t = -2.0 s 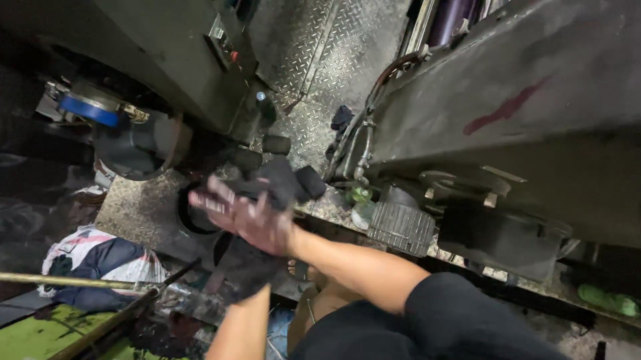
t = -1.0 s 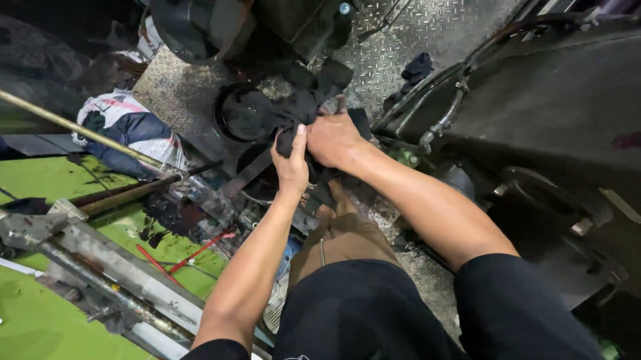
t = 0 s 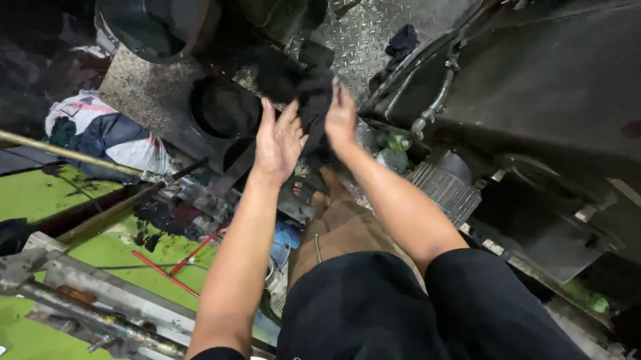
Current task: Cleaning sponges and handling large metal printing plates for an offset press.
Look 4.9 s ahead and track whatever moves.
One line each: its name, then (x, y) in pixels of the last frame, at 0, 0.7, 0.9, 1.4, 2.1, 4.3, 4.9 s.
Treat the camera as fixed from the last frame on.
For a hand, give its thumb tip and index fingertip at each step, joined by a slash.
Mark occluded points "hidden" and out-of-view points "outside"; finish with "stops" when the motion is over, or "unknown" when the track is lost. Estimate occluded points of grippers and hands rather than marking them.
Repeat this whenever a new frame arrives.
black cloth rag: (303, 92) (375, 52) (375, 52) (375, 52) (375, 52) hidden hidden
left hand: (261, 103)/(298, 102) (261, 179)/(270, 177) (268, 190)/(275, 188) (270, 185)/(274, 182) (240, 210)/(245, 203) unknown
right hand: (336, 88)/(337, 80) (349, 121)/(360, 109) (341, 121)/(356, 104) (323, 128)/(342, 105) (346, 134)/(335, 125) unknown

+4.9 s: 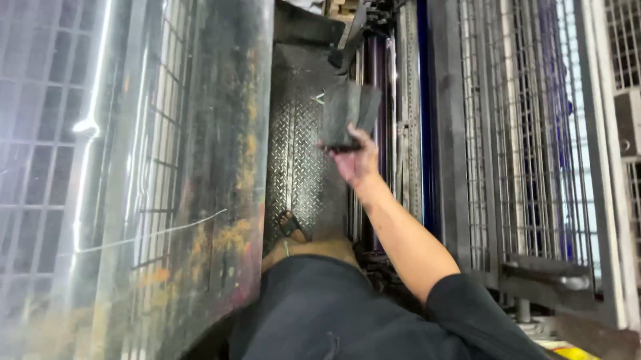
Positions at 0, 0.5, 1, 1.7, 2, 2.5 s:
pair of dark grey sponges: (350, 116) (330, 37) outside outside outside outside
right hand: (352, 129)/(340, 124) (339, 46)/(327, 44) outside outside outside outside

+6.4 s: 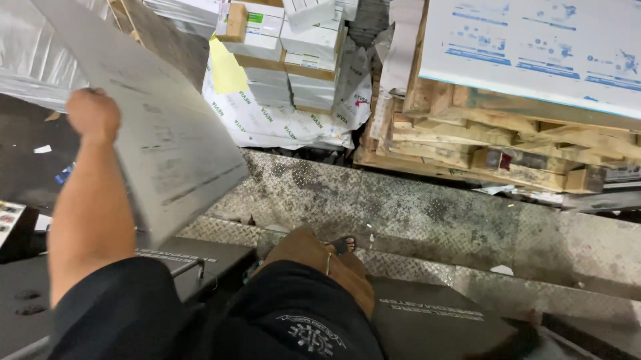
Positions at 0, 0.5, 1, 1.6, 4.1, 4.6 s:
pair of dark grey sponges: hidden hidden (434, 210) (432, 182) (557, 180) (584, 176)
grey printing plate with printed text: (165, 130) (199, 115) (223, 104) (276, 72) hidden (518, 112)

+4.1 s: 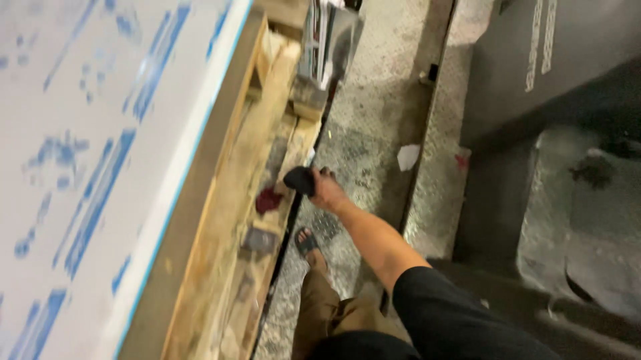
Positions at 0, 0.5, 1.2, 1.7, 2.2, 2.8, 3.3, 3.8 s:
pair of dark grey sponges: (299, 181) (298, 138) (323, 119) hidden hidden hidden hidden hidden
right hand: (313, 192)/(312, 168) (312, 178)/(308, 152) (518, 75)/(519, 77) (502, 2)/(502, 4) outside outside outside outside

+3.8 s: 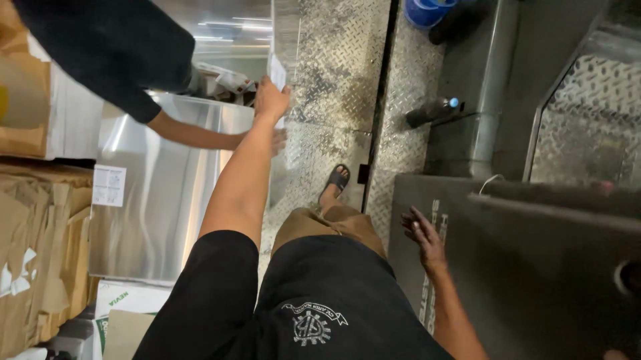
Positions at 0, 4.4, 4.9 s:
shiny metal plate with white label: (280, 80) (319, 39) (319, 40)
left hand: (287, 88)/(264, 78) (302, 85)/(300, 89) (302, 83)/(300, 88)

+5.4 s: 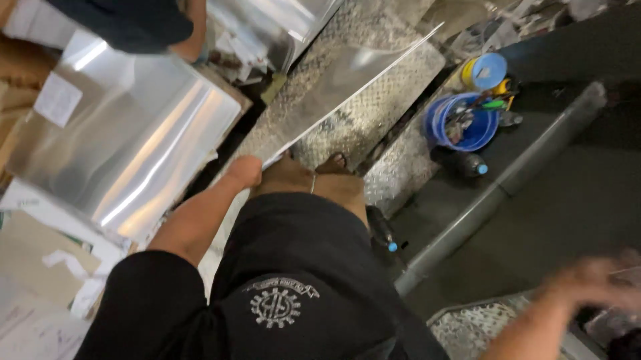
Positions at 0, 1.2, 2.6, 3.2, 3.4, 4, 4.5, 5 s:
shiny metal plate with white label: (330, 100) (288, 125) (275, 147) (266, 153) (274, 154) (266, 142) stops
left hand: (256, 173)/(254, 172) (258, 180)/(259, 181) (264, 194)/(263, 197) (243, 191)/(242, 185) (244, 186)/(245, 182) (242, 189)/(241, 182) (242, 187)/(243, 183) (239, 193)/(242, 188)
right hand: (604, 243)/(618, 233) (338, 114)/(337, 110) (340, 121)/(332, 116) (340, 117)/(335, 115) (345, 124)/(343, 119) (330, 102)/(325, 101) (328, 96)/(326, 94) (325, 100)/(320, 99)

